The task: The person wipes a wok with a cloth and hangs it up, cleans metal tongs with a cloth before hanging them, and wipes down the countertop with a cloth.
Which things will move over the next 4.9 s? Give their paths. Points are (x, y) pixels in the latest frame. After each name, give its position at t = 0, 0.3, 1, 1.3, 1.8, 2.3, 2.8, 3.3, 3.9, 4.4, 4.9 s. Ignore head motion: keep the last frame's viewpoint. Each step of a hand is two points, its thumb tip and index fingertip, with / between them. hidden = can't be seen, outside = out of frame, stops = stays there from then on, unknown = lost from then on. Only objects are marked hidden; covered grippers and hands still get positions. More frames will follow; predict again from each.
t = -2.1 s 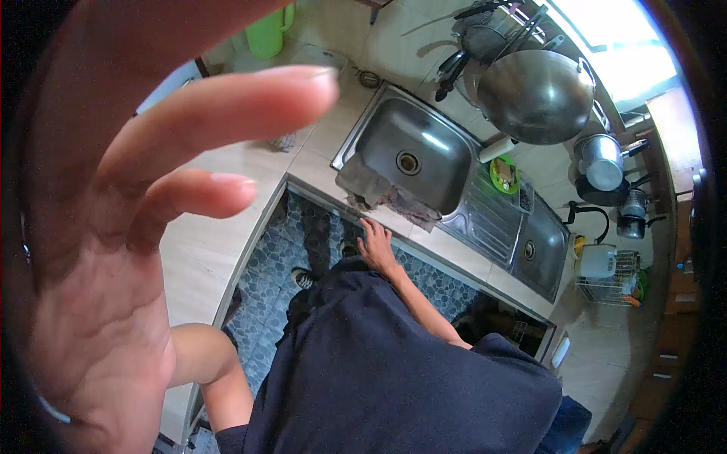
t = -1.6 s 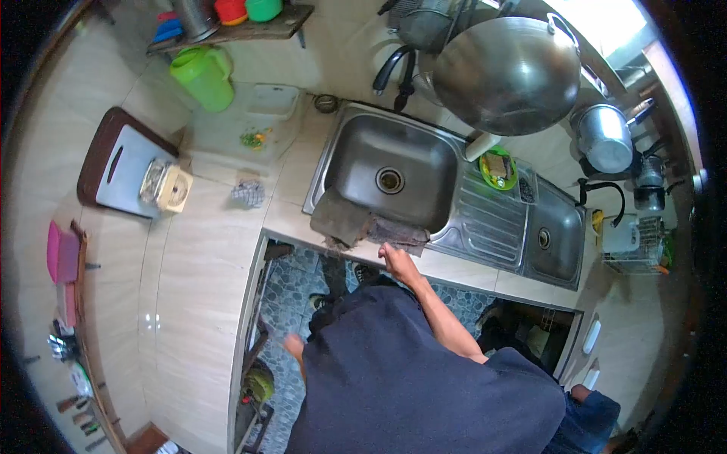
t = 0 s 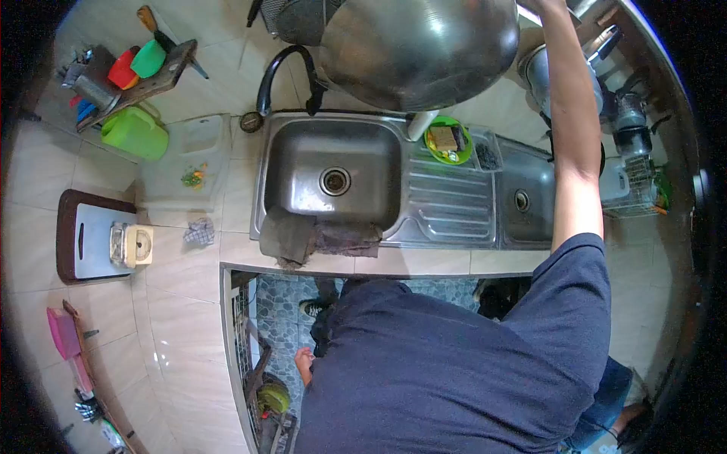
large steel wok: hidden (424, 65) (434, 169) (409, 238) (334, 286) (262, 299) (229, 334) (196, 331) (193, 332) (202, 324) (203, 319)
small checkered cloth: (199, 233) (199, 233) (199, 233) (199, 233) (199, 233) (199, 233) (199, 233) (199, 233) (199, 233) (196, 239) (196, 332)

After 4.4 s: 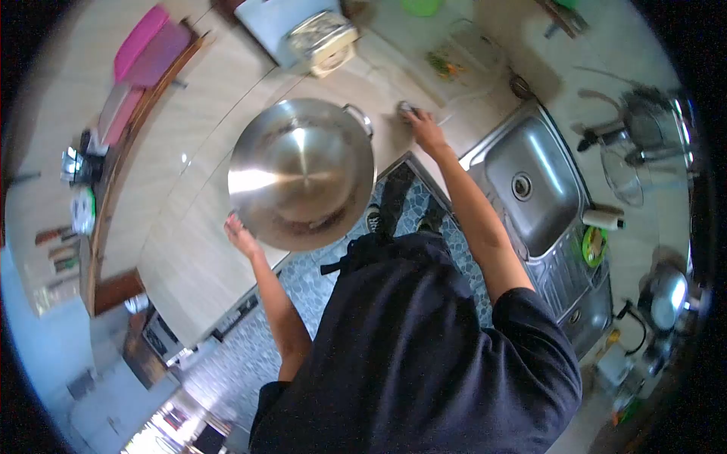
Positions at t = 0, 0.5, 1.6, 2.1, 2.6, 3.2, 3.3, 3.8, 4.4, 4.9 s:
large steel wok: (302, 175) (297, 179) (296, 178) (281, 182) (274, 188) (280, 187) stops
small checkered cloth: (407, 111) (329, 187) (317, 216) (289, 233) (276, 120) (274, 201) (320, 174) (278, 192) (270, 147) (300, 226)
left hand: (228, 220)/(234, 215) (234, 230)/(233, 224) (240, 230)/(236, 226) (240, 234)/(234, 227) (253, 237)/(233, 224) (252, 233)/(234, 222) (253, 233)/(235, 223) (257, 235)/(239, 224) stops
right hand: (412, 129)/(406, 113) (337, 196)/(322, 194) (325, 220)/(312, 225) (300, 244)/(287, 240) (285, 137)/(266, 129) (285, 223)/(275, 212) (321, 202)/(313, 187) (289, 211)/(270, 203) (284, 161)/(262, 161) (302, 243)/(288, 225)

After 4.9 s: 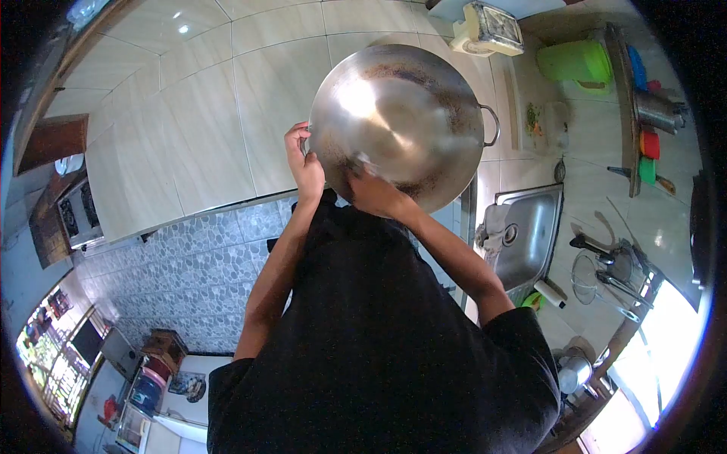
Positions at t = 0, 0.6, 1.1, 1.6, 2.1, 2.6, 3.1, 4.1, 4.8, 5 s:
large steel wok: (396, 129) (398, 131) (396, 134) (396, 133) (391, 129) (391, 130) (393, 131) (411, 138) (460, 142) (477, 138)
small checkered cloth: (360, 168) (421, 181) (393, 123) (399, 127) (377, 171) (331, 70) (450, 149) (457, 239) (482, 212) (479, 198)
left hand: (316, 157)/(309, 134) (318, 149)/(309, 130) (308, 139)/(301, 127) (308, 135)/(302, 126) (296, 131)/(305, 118) (297, 130)/(303, 122) (298, 127)/(305, 120) (411, 227)/(429, 196) (465, 193)/(453, 191) (477, 175)/(459, 175)
right hand: (357, 188)/(349, 160) (397, 185)/(398, 165) (373, 147)/(367, 124) (389, 160)/(378, 142) (373, 189)/(370, 163) (337, 93)/(332, 62) (432, 164)/(436, 141) (479, 236)/(470, 227) (499, 203)/(489, 197) (493, 189)/(484, 184)

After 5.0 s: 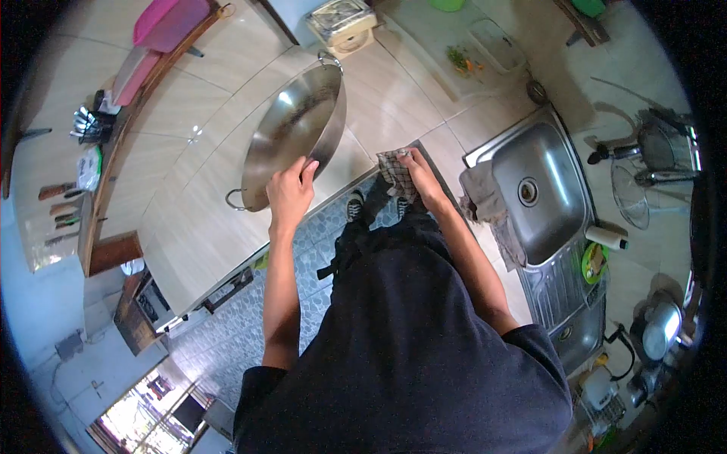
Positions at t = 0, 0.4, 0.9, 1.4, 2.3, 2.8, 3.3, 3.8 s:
large steel wok: (293, 136) (255, 129) (212, 165) (251, 167) (276, 161) (283, 162) (278, 162) (277, 167)
small checkered cloth: (396, 174) (392, 186) (370, 175) (349, 141) (266, 121) (235, 158) (321, 110) (243, 119)
left hand: (315, 162)/(306, 171) (229, 155)/(231, 167) (173, 210)/(178, 203) (211, 215)/(218, 201) (245, 208)/(251, 194) (252, 212)/(261, 197) (251, 211)/(259, 200) (254, 216)/(260, 205)
right hand: (402, 156)/(398, 157) (398, 167)/(394, 167) (377, 157)/(375, 156) (364, 125)/(361, 119) (285, 143)/(269, 133) (254, 174)/(234, 167) (323, 108)/(325, 101) (243, 123)/(247, 119)

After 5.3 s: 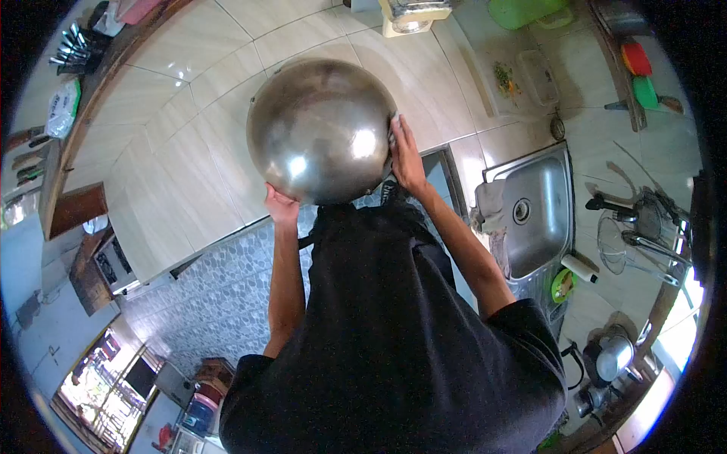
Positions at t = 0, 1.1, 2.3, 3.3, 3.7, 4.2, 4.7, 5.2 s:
small checkered cloth: (393, 131) (375, 76) (445, 95) stops
right hand: (396, 143)/(392, 122) (375, 94)/(367, 77) (585, 218)/(602, 213) (594, 202)/(595, 197) (597, 212)/(599, 207) (577, 186)/(578, 182) stops

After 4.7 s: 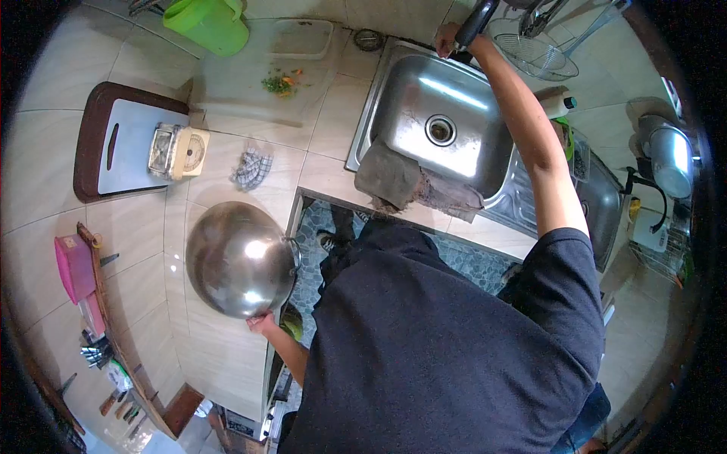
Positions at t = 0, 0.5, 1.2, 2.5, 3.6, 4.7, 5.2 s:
large steel wok: (241, 260) (240, 260) (241, 259) (257, 282) (513, 148) (616, 78) (615, 70)
left hand: (244, 317)/(246, 311) (244, 317)/(246, 310) (245, 317)/(246, 309) (264, 351)/(260, 329) (326, 157)/(351, 125) outside/(558, 11) outside/(560, 7)
right hand: (440, 54)/(438, 50) (440, 52)/(437, 50) (470, 55)/(467, 47) (245, 203)/(255, 198) (605, 179)/(589, 163) (657, 159)/(649, 142) (655, 147)/(649, 134)

